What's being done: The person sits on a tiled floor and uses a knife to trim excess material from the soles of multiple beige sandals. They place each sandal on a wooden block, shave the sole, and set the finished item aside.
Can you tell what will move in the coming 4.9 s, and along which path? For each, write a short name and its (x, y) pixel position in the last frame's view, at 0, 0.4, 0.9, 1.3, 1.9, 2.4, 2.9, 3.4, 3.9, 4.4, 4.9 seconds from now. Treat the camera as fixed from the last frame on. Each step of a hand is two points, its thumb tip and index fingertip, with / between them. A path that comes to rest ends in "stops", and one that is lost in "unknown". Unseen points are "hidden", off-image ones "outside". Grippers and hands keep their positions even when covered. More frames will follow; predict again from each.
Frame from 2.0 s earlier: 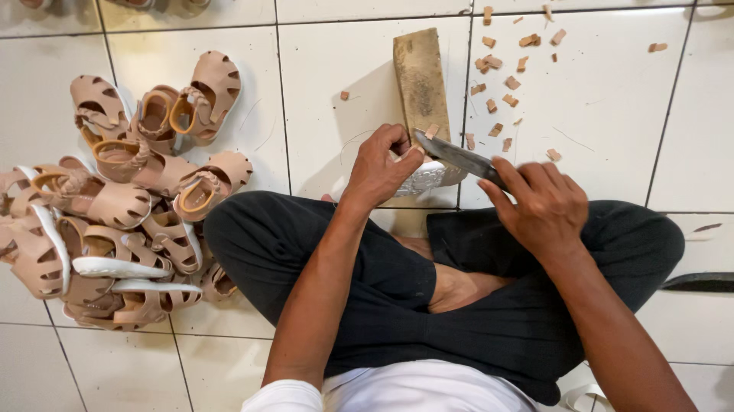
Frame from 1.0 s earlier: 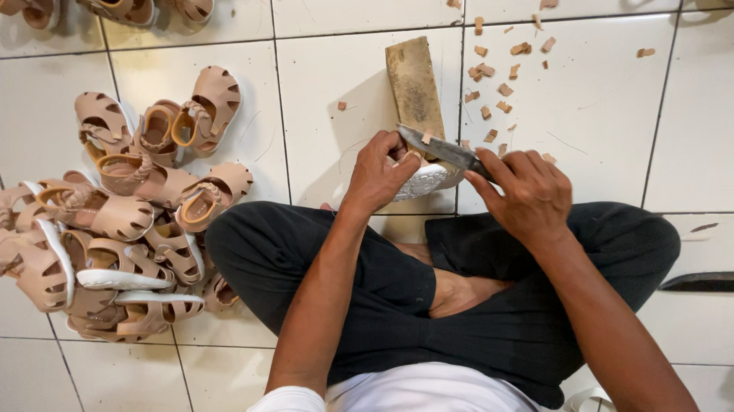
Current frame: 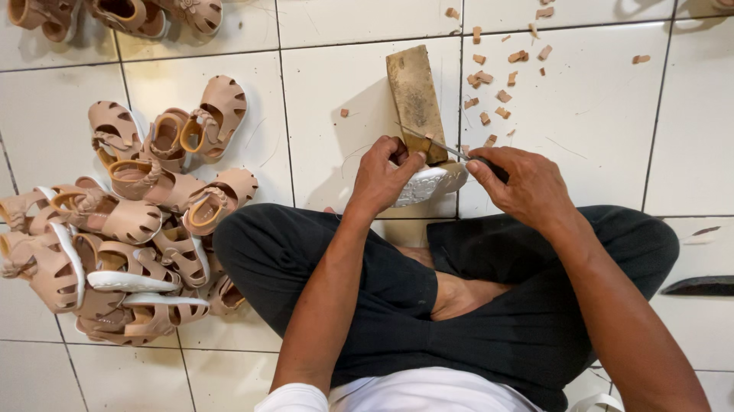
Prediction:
large knife: (452, 151) (448, 148) (475, 164) (526, 157) (514, 164) (498, 160) (499, 155) outside outside (522, 155) (536, 143)
wooden block: (416, 102) (416, 102) (416, 102) (416, 102) (416, 102) (416, 102) (416, 102) (427, 114) (427, 104) (423, 95) (423, 95)
beige sandal: (427, 183) (428, 184) (428, 184) (426, 200) (435, 244) (88, 270) hidden hidden hidden (44, 259) (44, 259)
beige sandal: hidden hidden hidden hidden hidden hidden outside outside (488, 6) (424, 189) (445, 216)
left hand: (422, 157)/(406, 165) (423, 157)/(407, 164) (421, 156)/(405, 168) (429, 205)/(417, 201) (448, 282)/(421, 232) (168, 256)/(79, 251) (399, 163)/(376, 112) (446, 164)/(435, 102) (423, 118)/(414, 86) (392, 177)/(412, 143) (414, 204)/(442, 167)
right hand: (467, 165)/(474, 156) (466, 164)/(470, 152) (493, 185)/(499, 169) (510, 196)/(503, 202) (478, 211)/(469, 207) (476, 198)/(476, 201) (470, 190)/(473, 201) outside (520, 45)/(530, 52) (460, 211)/(482, 221) (472, 221)/(498, 218)

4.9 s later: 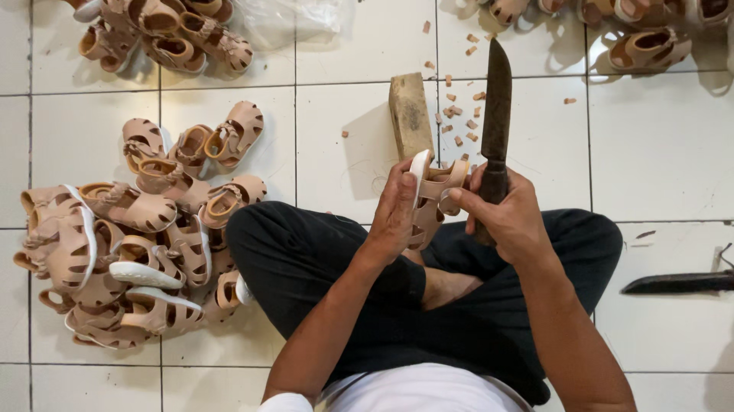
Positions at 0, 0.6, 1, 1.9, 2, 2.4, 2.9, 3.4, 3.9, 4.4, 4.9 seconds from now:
large knife: (495, 128) (516, 130) (512, 135) (480, 124) (482, 113) (450, 117) (442, 121) (446, 169) (447, 171) (448, 175) (446, 167)
beige sandal: (431, 197) (448, 185) (448, 184) (402, 193) (359, 175) (394, 154) (398, 163) (394, 166) (395, 167) stops
left hand: (407, 175)/(427, 160) (433, 207)/(420, 176) (442, 202)/(433, 196) (393, 186)/(390, 189) (367, 172)/(363, 173) (409, 153)/(405, 152) (413, 150)/(403, 143) (417, 145)/(374, 111) (413, 148)/(373, 111) (412, 155)/(388, 122) (415, 155)/(393, 123)
right hand: (453, 194)/(473, 192) (457, 188)/(478, 187) (455, 190)/(476, 190) (442, 172)/(459, 175) (443, 159)/(460, 166) (425, 155)/(441, 160) (430, 156)/(444, 160) (464, 184)/(466, 191) (463, 187)/(469, 187) (463, 194)/(476, 181) (463, 186)/(475, 171)

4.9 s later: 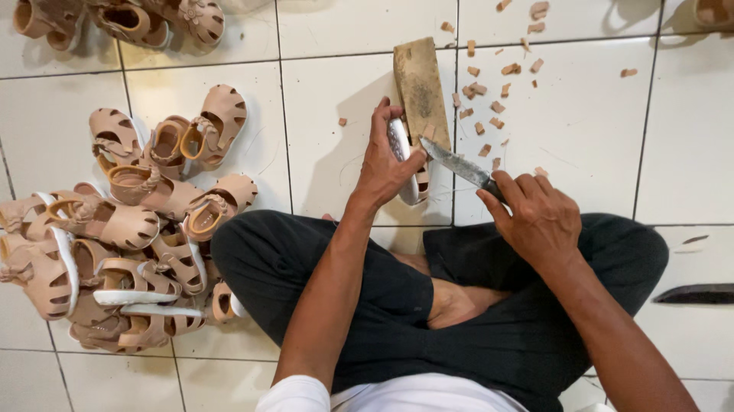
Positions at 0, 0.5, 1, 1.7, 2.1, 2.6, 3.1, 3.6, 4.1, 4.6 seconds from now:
large knife: (462, 168) (463, 164) (466, 163) (464, 159) (458, 152) (452, 146) (457, 145) (452, 138) (458, 130) (481, 143)
left hand: (425, 151)/(399, 108) (428, 148)/(400, 106) (427, 149)/(399, 103) (426, 149)/(401, 104) (426, 149)/(402, 106) (425, 147)/(400, 105) (425, 146)/(399, 103) (424, 146)/(400, 103) (429, 138)/(403, 102) (430, 135)/(393, 102)
right hand: (481, 192)/(497, 175) (483, 188)/(499, 170) (483, 184)/(499, 165) (481, 180)/(496, 162) (477, 175)/(493, 156) (472, 168)/(489, 151) (474, 168)/(491, 148) (468, 160)/(483, 140) (475, 140)/(486, 141) (499, 161)/(510, 156)

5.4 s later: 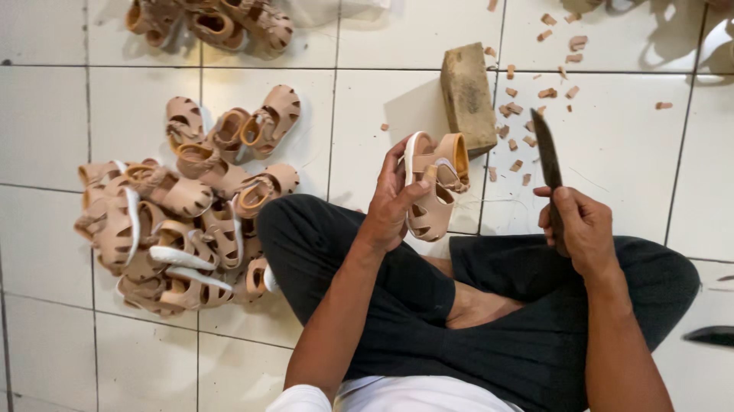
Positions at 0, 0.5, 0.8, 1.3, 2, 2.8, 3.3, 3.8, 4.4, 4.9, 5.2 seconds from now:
large knife: (550, 172) (555, 161) (552, 160) (568, 145) outside outside outside outside outside outside outside
wooden block: (469, 100) (469, 100) (469, 100) (469, 100) (466, 99) (465, 109) (463, 110) (464, 110) (469, 109) (468, 132) (466, 136)
beige sandal: (434, 185) (304, 170) (190, 148) (229, 154) stops
beige sandal: hidden hidden hidden outside outside (528, 55) stops
beige sandal: hidden hidden hidden outside outside outside outside outside (587, 1) stops
beige sandal: hidden hidden hidden outside outside outside outside outside (722, 85) outside (496, 21)
left hand: (425, 185)/(416, 139) (279, 170)/(275, 139) (214, 154)/(166, 124) (430, 142)/(399, 97) (484, 129)/(458, 63) (478, 143)/(459, 79) (477, 142)/(457, 78) (475, 140)/(452, 78) (479, 139)/(459, 75) (474, 168)/(461, 101) (472, 168)/(458, 103)
right hand: (558, 190)/(536, 196) (562, 176)/(543, 185) (558, 178)/(540, 187) (539, 182)/(549, 179) outside outside outside (681, 1)/outside outside outside outside

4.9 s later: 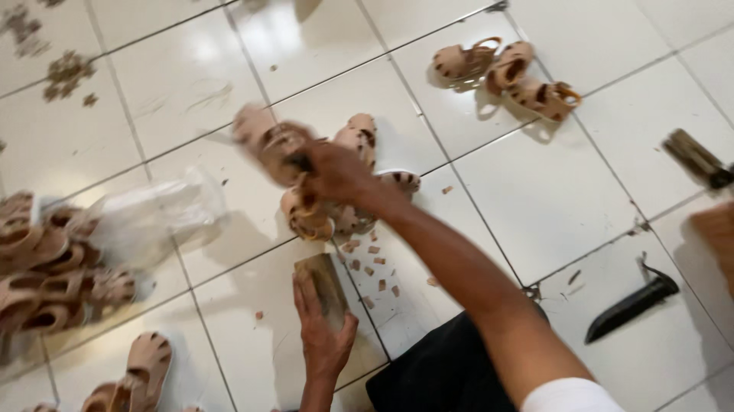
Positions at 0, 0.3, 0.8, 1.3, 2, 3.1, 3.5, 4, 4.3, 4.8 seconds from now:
large knife: (287, 154) (278, 152) (578, 69) (521, 49) (330, 128) (440, 140) (426, 300) (433, 332) (386, 343) (374, 299)
wooden block: (323, 293) (325, 295) (316, 303) (315, 302) (326, 295) (324, 280) stops
beige sandal: (305, 177) (297, 202) (285, 186) (285, 186) (285, 186) (285, 186) (285, 186) (285, 186) (285, 186) hidden
beige sandal: (265, 138) (270, 174) (263, 165) (263, 165) (263, 165) (263, 165) (263, 165) (263, 165) (263, 165) hidden
beige sandal: (464, 59) (464, 59) (464, 59) (464, 59) (377, 77) (342, 131) (342, 131) (342, 131) (342, 131) hidden
beige sandal: (510, 66) (510, 66) (510, 66) (509, 47) (342, 110) (300, 167) (300, 167) (300, 167) (300, 167) hidden
beige sandal: (544, 98) (544, 98) (549, 90) (531, 60) (348, 142) (402, 203) (401, 392) outside outside (370, 358)
left hand: (348, 314)/(304, 271) (348, 313)/(305, 270) (330, 315)/(293, 279) (331, 313)/(294, 277) (347, 313)/(304, 269) (368, 302)/(315, 268) outside/(411, 355) outside/(406, 391) (305, 386)/(397, 374) (370, 395)/(360, 382)
right hand: (296, 189)/(286, 158) (314, 187)/(299, 132) (568, 86)/(614, 54) (503, 60)/(556, 20) (335, 153)/(338, 100) (432, 188)/(449, 162) (428, 378)/(416, 315) outside/(412, 332) outside/(386, 337) (381, 375)/(382, 316)

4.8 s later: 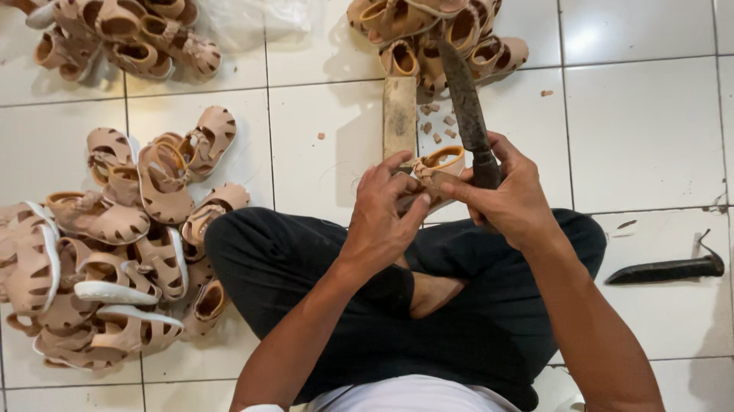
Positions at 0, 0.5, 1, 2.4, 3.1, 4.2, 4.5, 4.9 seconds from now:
large knife: (468, 117) (465, 123) (460, 127) (436, 143) (452, 182) (438, 179) stops
beige sandal: (434, 177) (429, 178) (428, 180) (410, 189) (409, 186) (406, 190) stops
left hand: (425, 202)/(417, 193) (429, 197)/(418, 198) (427, 197)/(418, 197) (401, 158)/(392, 155) (401, 158)/(379, 156) (400, 165)/(379, 160) stops
right hand: (444, 187)/(462, 144) (441, 187)/(460, 146) (436, 186)/(455, 150) (421, 176)/(437, 169) (458, 190)/(461, 187) (455, 195)/(465, 182) stops

